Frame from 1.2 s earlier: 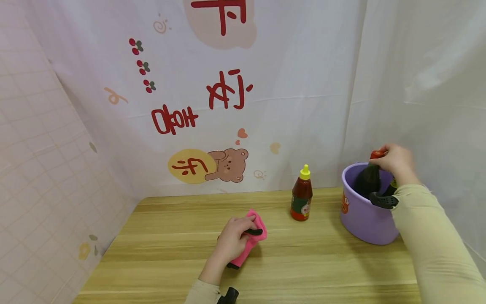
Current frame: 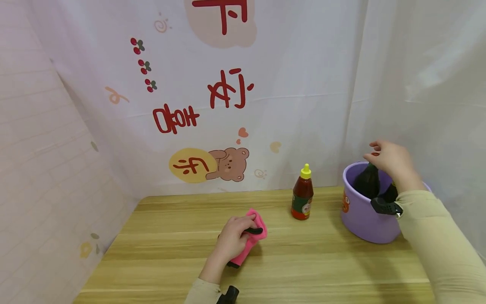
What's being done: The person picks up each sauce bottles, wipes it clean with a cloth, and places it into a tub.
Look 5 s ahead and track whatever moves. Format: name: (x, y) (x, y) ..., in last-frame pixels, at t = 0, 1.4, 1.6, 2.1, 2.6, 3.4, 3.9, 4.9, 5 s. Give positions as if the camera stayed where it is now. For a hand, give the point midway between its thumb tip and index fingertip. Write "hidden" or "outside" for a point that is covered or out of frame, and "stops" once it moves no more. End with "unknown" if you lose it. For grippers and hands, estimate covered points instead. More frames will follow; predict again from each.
pink cloth with black edging: (250, 239) (248, 238) (247, 238) (245, 237) (244, 236) (239, 232) (236, 231) (234, 227) (234, 227)
red sauce bottle with yellow cap: (302, 196) (302, 196) (302, 196) (302, 195) (301, 195) (280, 206) (263, 218) (259, 221) (260, 221)
left hand: (256, 234) (253, 233) (253, 233) (250, 230) (250, 230) (244, 226) (239, 225) (236, 220) (236, 219)
right hand: (371, 151) (313, 169) (309, 170) (307, 171) (306, 172) (282, 184) (262, 196) stops

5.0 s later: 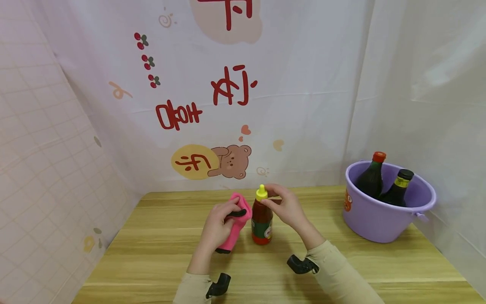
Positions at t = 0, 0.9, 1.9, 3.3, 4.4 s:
pink cloth with black edging: (236, 224) (247, 216) (243, 233) (240, 245) (244, 216)
left hand: (238, 216) (252, 210) (248, 228) (245, 239) (250, 211)

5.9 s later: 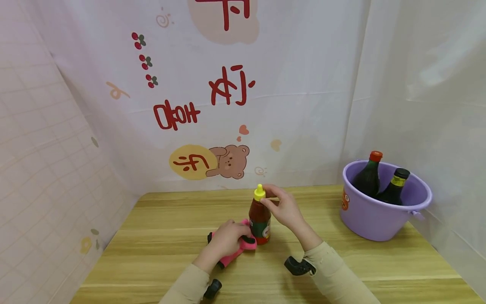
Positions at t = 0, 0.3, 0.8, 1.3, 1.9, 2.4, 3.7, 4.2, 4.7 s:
pink cloth with black edging: (239, 246) (239, 245) (230, 239) (233, 213) (250, 211) (248, 221) (245, 241) (243, 241) (239, 218)
left hand: (246, 241) (245, 241) (235, 235) (240, 208) (257, 205) (255, 214) (252, 236) (249, 235) (246, 211)

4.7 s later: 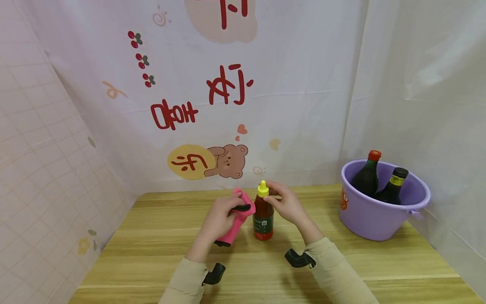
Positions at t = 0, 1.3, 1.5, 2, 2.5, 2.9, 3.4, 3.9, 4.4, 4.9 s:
pink cloth with black edging: (238, 218) (244, 235) (244, 238) (244, 243) (241, 242) (238, 237) (235, 227) (243, 212) (247, 213) (246, 223)
left hand: (244, 211) (249, 229) (249, 232) (250, 237) (246, 236) (243, 231) (241, 220) (249, 205) (254, 206) (251, 216)

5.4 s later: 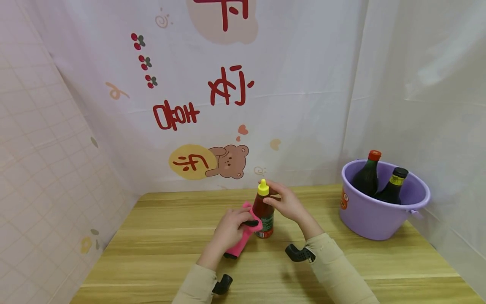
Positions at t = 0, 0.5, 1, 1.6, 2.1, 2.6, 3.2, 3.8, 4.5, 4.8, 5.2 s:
pink cloth with black edging: (245, 231) (245, 235) (244, 238) (235, 221) (245, 212) (247, 217) (244, 230) (244, 235) (243, 238) (238, 234) (234, 226)
left hand: (251, 225) (249, 229) (250, 232) (241, 216) (251, 207) (252, 211) (250, 224) (250, 230) (249, 234) (243, 229) (239, 221)

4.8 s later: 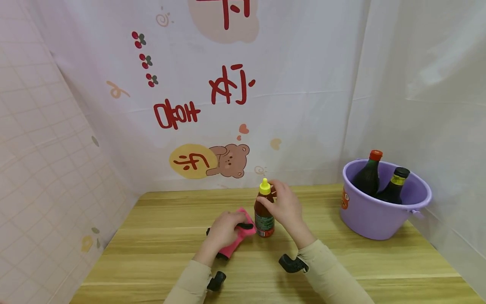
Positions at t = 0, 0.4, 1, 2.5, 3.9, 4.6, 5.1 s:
pink cloth with black edging: (238, 233) (235, 226) (239, 210) (243, 232) (240, 206) (244, 215) (243, 229)
left hand: (244, 229) (240, 221) (247, 204) (250, 226) (247, 201) (250, 210) (247, 222)

